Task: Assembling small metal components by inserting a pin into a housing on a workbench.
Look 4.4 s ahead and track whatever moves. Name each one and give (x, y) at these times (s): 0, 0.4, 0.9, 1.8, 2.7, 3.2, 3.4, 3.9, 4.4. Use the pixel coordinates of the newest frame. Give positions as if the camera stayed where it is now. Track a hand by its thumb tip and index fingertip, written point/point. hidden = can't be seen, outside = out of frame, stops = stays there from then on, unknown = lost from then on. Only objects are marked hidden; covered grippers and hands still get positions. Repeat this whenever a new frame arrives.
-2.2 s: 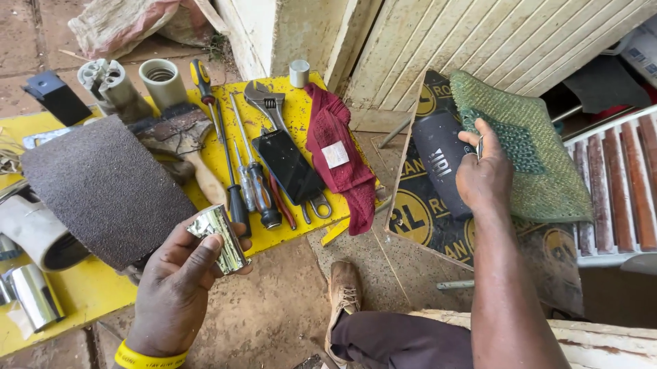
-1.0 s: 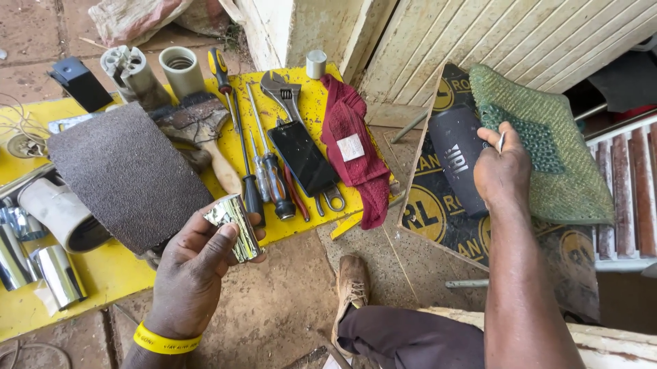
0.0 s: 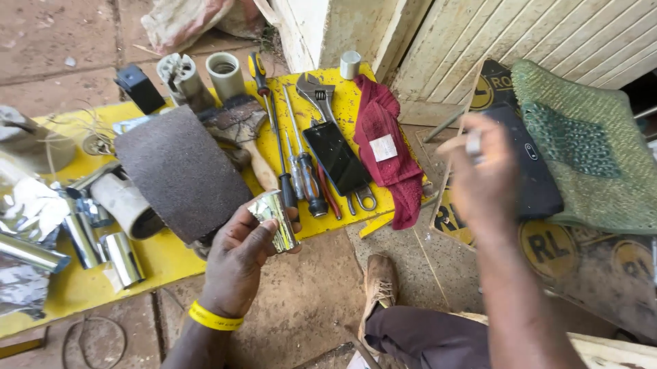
shiny foil-wound cylinder: (276, 220) (288, 206) (283, 195) (279, 196) (283, 196) (288, 199) (289, 200) stops
small blue metal blade: (473, 145) (323, 200) (307, 207) (312, 228) (313, 225) stops
left hand: (272, 222)/(278, 196) (284, 209)/(280, 194) (278, 197)/(273, 185) (275, 200)/(264, 188) (278, 203)/(265, 200) (284, 202)/(272, 200) (286, 204)/(275, 200) (291, 207)/(280, 203) (294, 211)/(279, 202)
right hand: (451, 147)/(453, 131) (301, 204)/(299, 198) (305, 201)/(294, 189) (304, 212)/(304, 202) (304, 208)/(304, 200) (304, 207)/(303, 198) (305, 207)/(304, 198) (307, 200)/(306, 190) (308, 205)/(304, 188)

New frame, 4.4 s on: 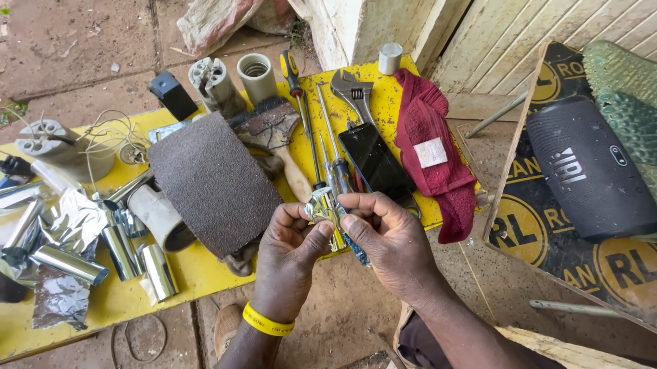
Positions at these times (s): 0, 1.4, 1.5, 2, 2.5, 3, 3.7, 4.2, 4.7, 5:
shiny foil-wound cylinder: (328, 214) (338, 218) (339, 219) (348, 213) (351, 221) (342, 230) (347, 231) (340, 227) stops
small blue metal blade: (353, 240) (375, 218) (376, 217) (388, 209) (388, 205) (377, 211) (385, 209) (375, 222) (353, 225) (363, 242)
left hand: (328, 226)/(312, 216) (329, 231)/(322, 221) (327, 230)/(324, 224) (337, 231)/(335, 237) (335, 234)/(338, 239) (326, 233)/(339, 217) (352, 241)/(356, 214) (341, 234)/(333, 220) (341, 235)/(332, 198) (340, 236)/(332, 192)
right hand: (344, 221)/(339, 201) (362, 207)/(344, 206) (346, 217)/(342, 210) (353, 209)/(356, 199) (356, 201)/(353, 201) (347, 212)/(336, 201) (347, 221)/(347, 203) (380, 203)/(352, 191) (350, 222)/(344, 207) (351, 221)/(344, 208)

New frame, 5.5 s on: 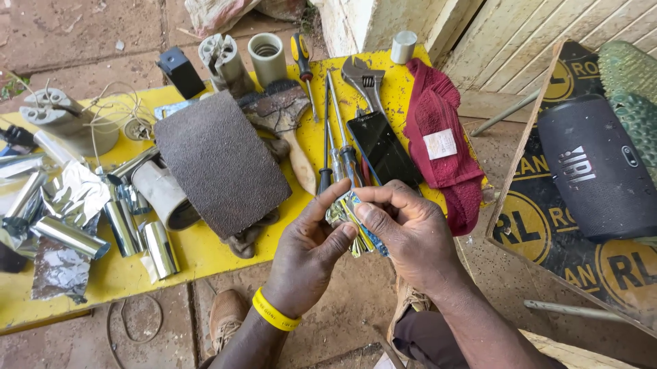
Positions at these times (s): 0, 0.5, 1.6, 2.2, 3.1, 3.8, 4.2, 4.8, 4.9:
shiny foil-wound cylinder: (352, 222) (353, 223) (351, 224) (351, 228) (353, 229) (350, 226) (351, 224) (340, 217) (341, 217)
small blue metal blade: (370, 228) (373, 229) (372, 229) (376, 231) (374, 229) (372, 229) (385, 219) (392, 212) (390, 213)
right hand: (360, 209)/(352, 195) (366, 209)/(364, 197) (365, 208)/(361, 195) (371, 208)/(368, 198) (365, 210)/(361, 198) (363, 211)/(358, 201) (385, 205)/(375, 197) (357, 213)/(359, 214) (360, 213)/(362, 219)

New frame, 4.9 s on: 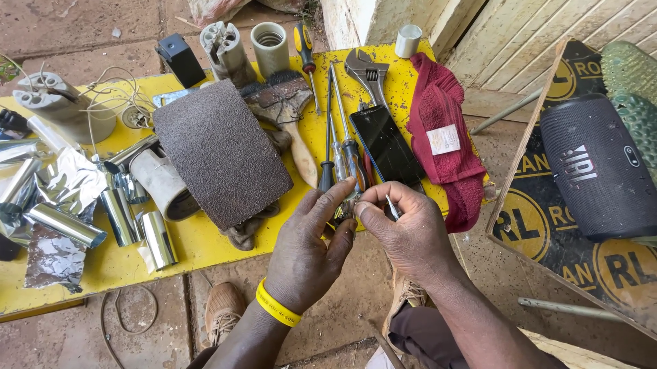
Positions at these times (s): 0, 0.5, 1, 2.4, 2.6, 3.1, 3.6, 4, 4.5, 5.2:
shiny foil-wound cylinder: (343, 211) (345, 208) (347, 211) (343, 196) (344, 198) (338, 204) (345, 207) (345, 199) (329, 196) (341, 203)
small blue metal blade: (392, 208) (394, 206) (386, 208) (390, 210) (385, 211) (381, 210) (385, 207) (386, 205) (382, 210) (378, 210)
left hand: (351, 222)/(354, 181) (350, 223)/(352, 180) (352, 226)/(355, 184) (336, 210)/(337, 175) (330, 200)/(334, 181) (324, 190)/(324, 187) (327, 195)/(329, 192) (324, 201)/(323, 190) (343, 202)/(340, 196) (332, 200)/(344, 199)
right hand: (361, 207)/(363, 213) (365, 203)/(359, 194) (366, 206)/(366, 213) (344, 219)/(347, 185) (341, 220)/(349, 190) (348, 205)/(341, 191) (353, 207)/(339, 198) (351, 209)/(346, 189) (340, 212)/(350, 199) (378, 196)/(354, 179)

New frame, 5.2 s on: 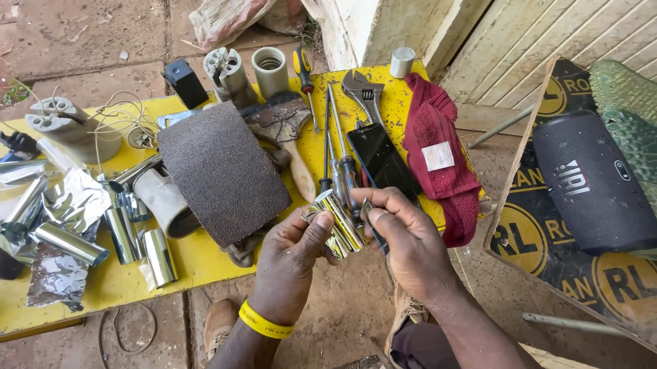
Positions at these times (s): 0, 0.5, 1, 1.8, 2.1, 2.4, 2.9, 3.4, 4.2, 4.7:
small blue metal blade: (375, 227) (367, 241) (367, 246) (368, 245) (367, 244) (368, 243) (376, 236) (384, 228) (386, 226) (381, 227)
left hand: (329, 217)/(342, 216) (336, 223)/(350, 220) (338, 225)/(352, 221) (340, 227)/(351, 215) (339, 226)/(347, 209) (341, 225)/(352, 210) (335, 223)/(350, 209) (328, 223)/(307, 207) (329, 221)/(330, 229) (324, 222)/(327, 226)
right hand: (375, 213)/(351, 196) (358, 219)/(355, 202) (357, 225)/(354, 209) (361, 224)/(360, 211) (358, 224)/(357, 209) (363, 222)/(363, 209) (362, 223)/(348, 221) (340, 235)/(341, 210) (339, 234)/(349, 215) (340, 232)/(344, 216)

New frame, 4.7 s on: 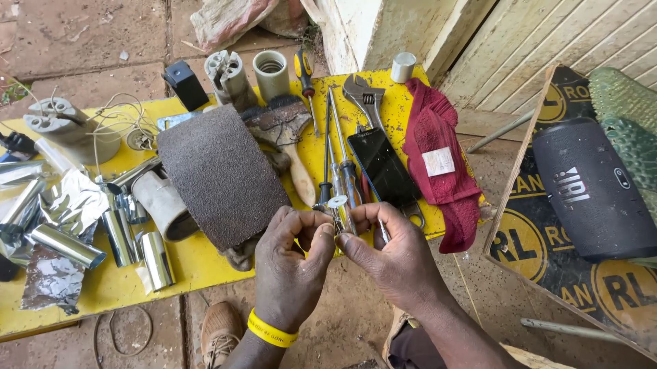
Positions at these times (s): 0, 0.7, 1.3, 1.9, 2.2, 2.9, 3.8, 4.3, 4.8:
shiny foil-wound cylinder: (343, 217) (344, 230) (335, 222) (336, 235) (337, 233) (339, 235) (373, 222) (363, 229) (349, 228)
small blue metal blade: (383, 232) (381, 237) (376, 237) (374, 238) (376, 233) (375, 235) (396, 242) (386, 247) (386, 230)
crinkled foil strip: hidden hidden hidden (327, 250) (325, 242) (327, 248) (314, 231) (96, 209) (88, 196)
left hand: (326, 226)/(329, 230) (319, 226)/(314, 241) (322, 214)/(320, 219) (316, 212)/(321, 223) (310, 210)/(317, 217) (318, 212)/(325, 220) (281, 202)/(289, 213) (71, 191)/(46, 204) (89, 191)/(103, 211)
right hand: (342, 237)/(346, 220) (350, 240)/(340, 224) (330, 243)/(341, 230) (332, 246)/(334, 223) (347, 236)/(336, 222) (333, 244)/(336, 224) (386, 217)/(355, 193) (376, 222)/(343, 202) (355, 228)/(344, 210)

